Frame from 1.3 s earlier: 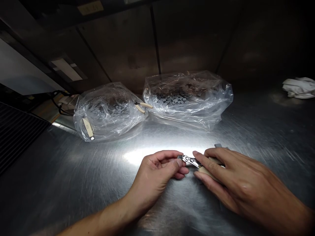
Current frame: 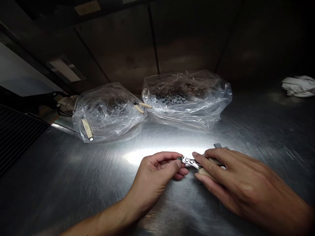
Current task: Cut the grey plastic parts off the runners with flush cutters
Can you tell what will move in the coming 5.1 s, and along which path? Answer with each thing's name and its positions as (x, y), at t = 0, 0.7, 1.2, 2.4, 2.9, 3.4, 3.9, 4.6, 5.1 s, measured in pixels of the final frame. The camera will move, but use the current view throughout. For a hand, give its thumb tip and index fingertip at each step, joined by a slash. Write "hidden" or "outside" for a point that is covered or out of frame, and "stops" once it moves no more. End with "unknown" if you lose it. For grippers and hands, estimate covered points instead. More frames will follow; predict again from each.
flush cutters with cream handles: (198, 166) (198, 166) (198, 167) (205, 155) (206, 162) (205, 163) (203, 163) (203, 165) (207, 160)
small grey plastic square: (179, 159) (179, 159) (180, 160) (176, 156) (179, 155) (186, 157) (184, 158) (183, 160) (186, 158)
left hand: (185, 159)/(184, 157) (185, 159)/(183, 158) (185, 160)/(184, 158) (179, 154)/(180, 149) (184, 156)/(182, 150) (189, 157)/(189, 152) (187, 158)/(188, 153) (184, 158)/(188, 154) (190, 157)/(189, 153)
right hand: (204, 173)/(193, 157) (203, 173)/(194, 158) (204, 173)/(193, 158) (212, 166)/(203, 149) (211, 167)/(203, 153) (210, 169)/(202, 155) (210, 170)/(199, 155) (210, 171)/(199, 159) (214, 168)/(203, 156)

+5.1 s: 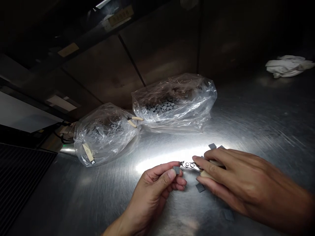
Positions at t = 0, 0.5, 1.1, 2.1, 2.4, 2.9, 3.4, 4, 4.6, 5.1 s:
flush cutters with cream handles: (198, 168) (196, 174) (195, 174) (199, 171) (198, 173) (196, 175) (198, 170) (197, 173) (196, 175) (194, 177)
small grey plastic square: (177, 170) (177, 170) (177, 172) (172, 167) (169, 169) (170, 168) (171, 169) (172, 171) stops
left hand: (179, 169)/(181, 163) (178, 170)/(181, 164) (177, 171)/(181, 165) (173, 167)/(173, 162) (169, 165)/(167, 173) (170, 163)/(174, 166) (172, 166)/(176, 167) (173, 166)/(177, 167) (172, 164)/(175, 169) (174, 164)/(176, 170)
right hand: (206, 177)/(194, 164) (202, 180)/(190, 166) (202, 181)/(190, 167) (205, 177)/(199, 170) (205, 181)/(195, 168) (203, 181)/(191, 166) (206, 177)/(194, 161) (205, 179)/(193, 163) (204, 180)/(192, 165) (201, 183)/(190, 167)

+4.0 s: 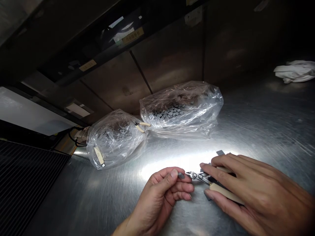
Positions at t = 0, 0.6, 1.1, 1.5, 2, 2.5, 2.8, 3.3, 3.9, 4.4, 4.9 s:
flush cutters with cream handles: (206, 180) (205, 181) (203, 183) (203, 183) (204, 183) (238, 143) (236, 148) (239, 150) (214, 176) stops
small grey plastic square: (181, 176) (181, 176) (182, 177) (183, 177) (184, 177) (117, 184) (113, 187) (107, 191) stops
small grey plastic square: (209, 195) (209, 195) (209, 195) (209, 195) (209, 195) (209, 195) (209, 195) (201, 183) (190, 177) stops
left hand: (181, 171)/(185, 172) (180, 169)/(183, 174) (182, 169)/(184, 175) (183, 171)/(184, 177) (184, 171)/(186, 178) (117, 182)/(117, 183) (140, 186)/(140, 178) (203, 182)/(203, 187) (195, 175)/(192, 174) (199, 176)/(194, 170) (195, 173)/(192, 167)
right hand: (214, 185)/(201, 169) (212, 186)/(200, 171) (210, 189)/(198, 173) (212, 189)/(199, 174) (215, 189)/(201, 176) (245, 150)/(233, 138) (245, 155)/(232, 142) (249, 157)/(233, 142) (224, 179)/(209, 167) (224, 179)/(210, 170) (224, 180)/(209, 167)

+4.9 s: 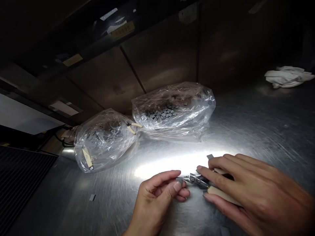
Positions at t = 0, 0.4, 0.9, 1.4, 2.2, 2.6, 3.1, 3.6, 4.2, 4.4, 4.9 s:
flush cutters with cream handles: (203, 184) (204, 184) (203, 187) (202, 187) (198, 189) (198, 189) (198, 190) (198, 190) (201, 184) (203, 179) (201, 187)
small grey plastic square: (179, 181) (180, 178) (181, 181) (180, 183) (177, 185) (178, 185) (178, 186) (178, 186) (180, 187) (180, 182) (181, 182)
left hand: (183, 181)/(181, 173) (179, 179)/(181, 172) (184, 185)/(185, 180) (188, 188)/(180, 174) (191, 190)/(179, 184) (191, 190)/(180, 184) (191, 190)/(181, 185) (190, 190)/(181, 186) (189, 191)/(181, 183) (185, 185)/(182, 175) (183, 183)/(180, 175)
right hand: (211, 189)/(198, 174) (213, 190)/(200, 174) (213, 191)/(198, 176) (211, 192)/(196, 174) (206, 193)/(193, 176) (207, 194)/(195, 179) (207, 195)/(195, 180) (208, 196)/(196, 182) (209, 193)/(196, 177) (211, 187)/(200, 173) (211, 191)/(197, 177)

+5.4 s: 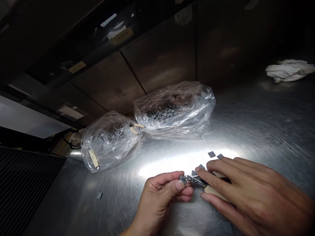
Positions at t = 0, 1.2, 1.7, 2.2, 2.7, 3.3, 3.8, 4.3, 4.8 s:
flush cutters with cream handles: (201, 184) (205, 179) (204, 182) (204, 183) (218, 152) (223, 156) (213, 171) (203, 184) (202, 182)
small grey plastic square: (183, 179) (182, 179) (183, 179) (183, 179) (175, 177) hidden hidden hidden hidden
small grey plastic square: (194, 173) (194, 173) (194, 173) (194, 173) (194, 173) (195, 173) (182, 175) (181, 177) (182, 179)
left hand: (186, 181)/(184, 175) (185, 180)/(183, 172) (185, 180)/(184, 172) (186, 179)/(184, 172) (177, 172)/(177, 177) (196, 176)/(196, 176) (191, 177)/(184, 176) (188, 180)/(186, 173) (190, 183)/(186, 172)
right hand: (209, 189)/(197, 178) (215, 184)/(199, 170) (212, 188)/(199, 174) (214, 189)/(198, 176) (222, 160)/(214, 148) (228, 162)/(218, 149) (222, 177)/(210, 162) (213, 187)/(200, 173) (207, 188)/(198, 174)

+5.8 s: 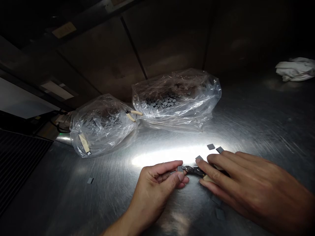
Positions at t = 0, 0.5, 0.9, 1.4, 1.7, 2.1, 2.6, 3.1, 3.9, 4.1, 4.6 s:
flush cutters with cream handles: (200, 172) (203, 167) (201, 171) (202, 173) (203, 173) (205, 172) (202, 173) (204, 174) stops
small grey plastic square: (180, 169) (183, 169) (182, 169) (182, 170) (183, 170) (183, 170) (183, 170) (185, 171) (185, 173) stops
left hand: (188, 174)/(183, 163) (188, 174)/(186, 163) (186, 172)/(185, 162) (187, 173)/(187, 163) (187, 173)/(188, 163) (187, 173)/(188, 163) (187, 173)/(189, 163) (188, 173)/(195, 164) (187, 174)/(196, 166) (187, 175)/(196, 166) (189, 175)/(199, 167)
right hand: (208, 178)/(197, 166) (211, 174)/(201, 162) (208, 178)/(198, 166) (209, 178)/(199, 167) (211, 177)/(200, 168) (212, 178)/(201, 167) (210, 178)/(199, 167) (211, 179)/(200, 168) (213, 179)/(200, 168) (214, 180)/(201, 171) (215, 181)/(202, 172)

